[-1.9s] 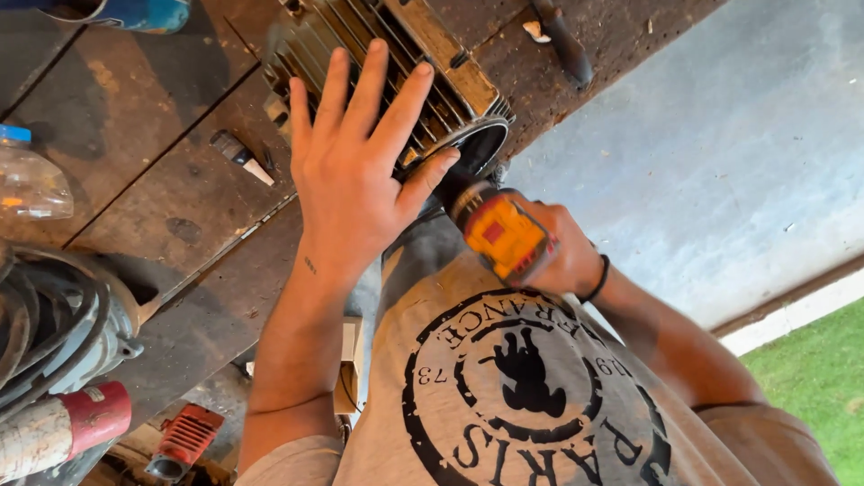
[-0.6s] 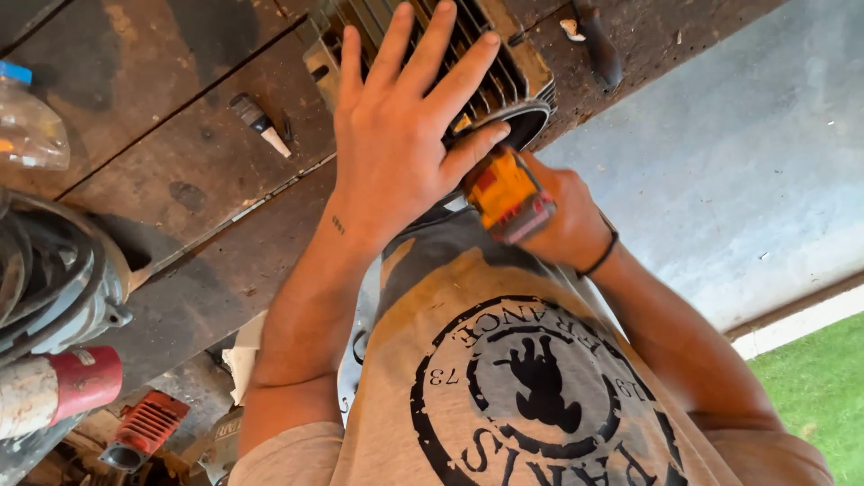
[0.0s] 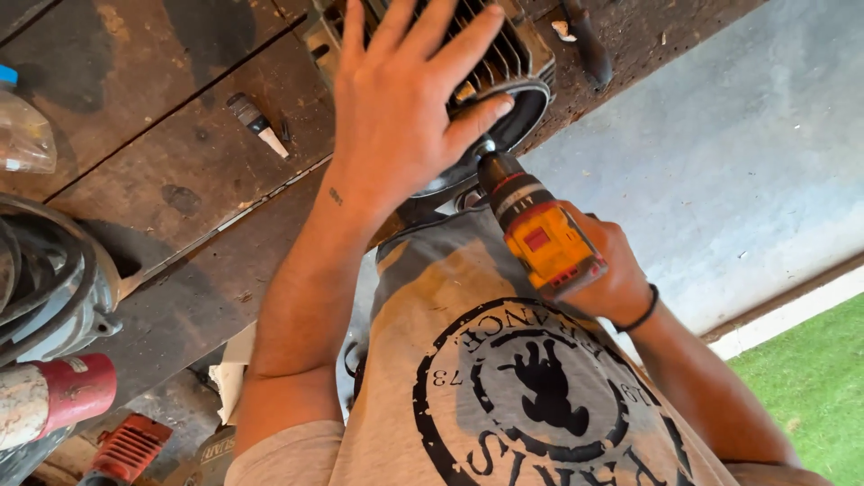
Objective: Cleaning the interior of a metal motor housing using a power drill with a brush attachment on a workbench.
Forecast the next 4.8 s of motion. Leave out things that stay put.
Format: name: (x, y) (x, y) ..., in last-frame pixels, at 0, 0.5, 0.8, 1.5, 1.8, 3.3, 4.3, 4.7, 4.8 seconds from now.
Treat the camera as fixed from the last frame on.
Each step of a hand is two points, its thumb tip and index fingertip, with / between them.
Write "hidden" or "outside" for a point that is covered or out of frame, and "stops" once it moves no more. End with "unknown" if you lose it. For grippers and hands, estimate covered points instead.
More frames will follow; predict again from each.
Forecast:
finned metal motor housing: (432, 68) (426, 83) (429, 63) (470, 43) (482, 41) (522, 38) (511, 33) stops
orange cordless drill with brush attachment: (543, 236) (494, 192) (529, 234) (555, 226) (540, 179) (599, 226) (546, 173) (577, 211) (582, 217)
left hand: (508, 92)/(494, 11) (496, 86)/(474, 29) (514, 66)/(491, 6) (568, 51)/outside (577, 60)/(578, 0) (600, 63)/(589, 63) (595, 55)/(589, 57) (603, 51)/(592, 57) (611, 58)/(596, 56)
right hand: (522, 274)/(532, 220) (480, 223)/(494, 171) (510, 256)/(525, 210) (536, 254)/(549, 214) (512, 205)/(526, 171) (578, 251)/(584, 214) (530, 191)/(552, 149) (565, 229)/(579, 193) (566, 237)/(581, 202)

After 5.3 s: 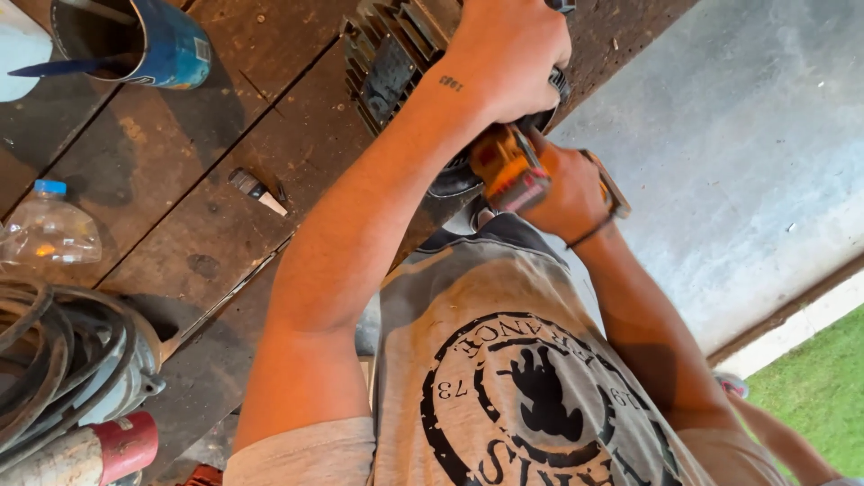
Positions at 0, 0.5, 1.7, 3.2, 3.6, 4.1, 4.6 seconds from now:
finned metal motor housing: (454, 78) (456, 79) (460, 47) (457, 51) (455, 48) (456, 50) (457, 55)
orange cordless drill with brush attachment: (509, 167) (538, 213) (522, 153) (496, 138) (547, 216) (527, 179) (506, 136)
left hand: (538, 79)/(534, 73) (539, 78)/(535, 81) (544, 68)/(567, 46) (549, 72)/(558, 53) (549, 60)/(563, 33) (549, 66)/(562, 37) (549, 72)/(545, 56)
right hand: (504, 186)/(514, 141) (519, 237)/(539, 184) (508, 182)/(527, 136) (499, 163)/(519, 133) (526, 242)/(550, 198) (514, 204)/(535, 150) (502, 162)/(522, 140)

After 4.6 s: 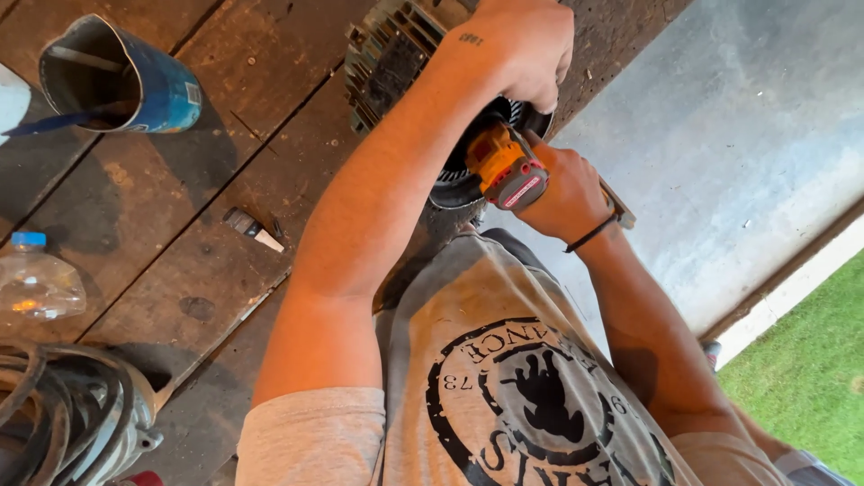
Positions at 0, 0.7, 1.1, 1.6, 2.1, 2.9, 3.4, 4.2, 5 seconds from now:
finned metal motor housing: (454, 92) (450, 94) (453, 92) (453, 90) (462, 85) (487, 55) (437, 45) (421, 84) (430, 145)
orange cordless drill with brush attachment: (506, 166) (507, 169) (550, 226) (554, 235) (656, 281) outside outside stops
left hand: (542, 104)/(538, 91) (540, 104)/(537, 99) (540, 105)/(536, 101) (546, 106)/(558, 81) (549, 100)/(559, 69) (488, 68)/(411, 21) (403, 81)/(355, 16) (304, 45)/(323, 9) (353, 81)/(343, 63)
right hand: (502, 190)/(519, 167) (501, 196)/(515, 162) (541, 247)/(548, 206) (540, 253)/(549, 217) (611, 287)/(618, 260) outside (705, 57)/(751, 20) (489, 125)/(490, 44) (523, 137)/(494, 91)

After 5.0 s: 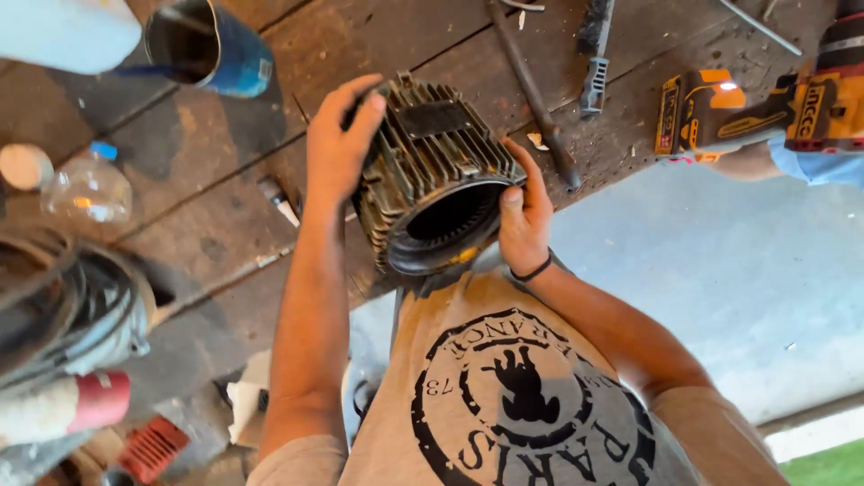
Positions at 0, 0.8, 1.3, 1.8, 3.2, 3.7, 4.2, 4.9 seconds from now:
finned metal motor housing: (432, 175) (468, 144) (450, 144) (425, 124) (424, 119) (419, 110) (422, 120) (421, 126)
orange cordless drill with brush attachment: (790, 108) (790, 108) (802, 99) (628, 349) (509, 216) (544, 270) (505, 217) (496, 222)
left hand: (377, 102)/(379, 81) (468, 182)/(464, 120) (469, 184)/(463, 120) (461, 186)/(462, 129) (460, 165)/(461, 108) (453, 158)/(458, 102) (454, 158)/(455, 102) (459, 165)/(460, 108)
right hand: (513, 195)/(510, 143) (633, 170)/(629, 162) (759, 92)/(786, 62) (577, 331)/(570, 298) (490, 241)/(504, 243) (529, 302)/(534, 288) (491, 238)/(504, 239) (480, 241)/(494, 224)

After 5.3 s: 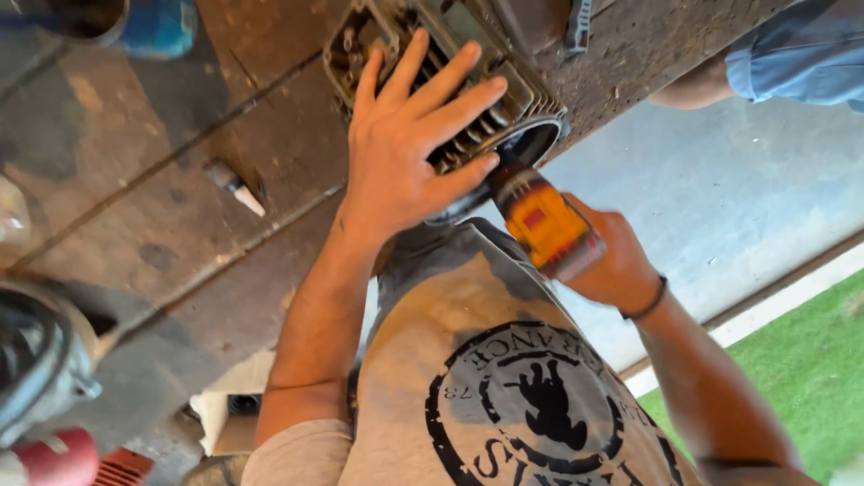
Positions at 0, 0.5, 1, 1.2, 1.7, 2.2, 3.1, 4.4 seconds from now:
finned metal motor housing: (445, 97) (486, 164) (492, 169) (479, 154) (466, 151) (464, 165) (468, 159) (531, 110)
orange cordless drill with brush attachment: (545, 227) (553, 246) (532, 205) (564, 258) (508, 213) (505, 223) (494, 206) (548, 178)
left hand: (496, 152)/(498, 84) (504, 172)/(510, 117) (501, 173)/(496, 122) (503, 179)/(505, 112) (497, 175)/(503, 113) (499, 174)/(503, 119) (498, 172)/(505, 114) (598, 126)/(624, 88)
right hand: (531, 258)/(538, 223) (545, 275)/(550, 233) (520, 227)/(525, 185) (559, 286)/(559, 247) (497, 237)/(512, 195) (488, 248)/(510, 193) (487, 222)/(512, 200) (532, 196)/(540, 178)

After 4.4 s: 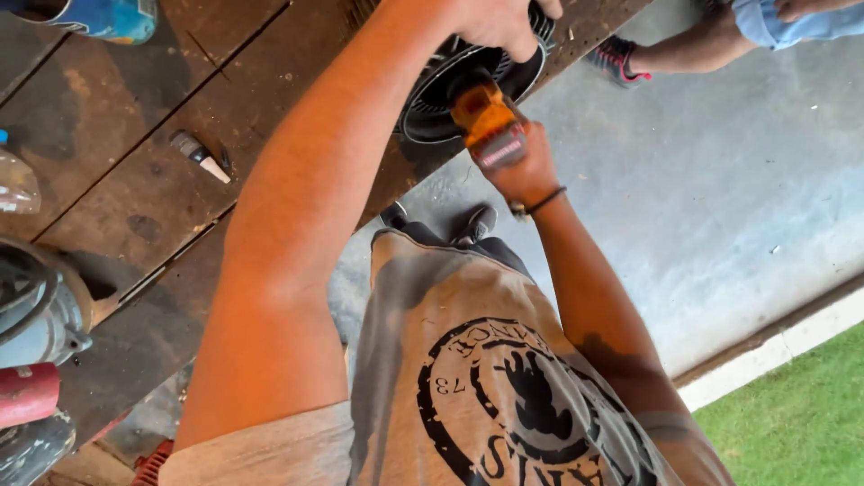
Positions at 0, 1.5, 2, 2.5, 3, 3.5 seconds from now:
finned metal motor housing: (456, 47) (448, 73) (448, 72) (448, 72) (440, 63) (438, 63)
orange cordless drill with brush attachment: (486, 119) (479, 138) (471, 139) (492, 202) (478, 167) (463, 132)
left hand: (524, 54)/(550, 13) (505, 91)/(539, 44) unknown
right hand: (471, 139)/(479, 121) (469, 159)/(478, 152) (464, 167)/(476, 132) (479, 224)/(495, 174) (471, 189)/(485, 141) (459, 156)/(478, 107)

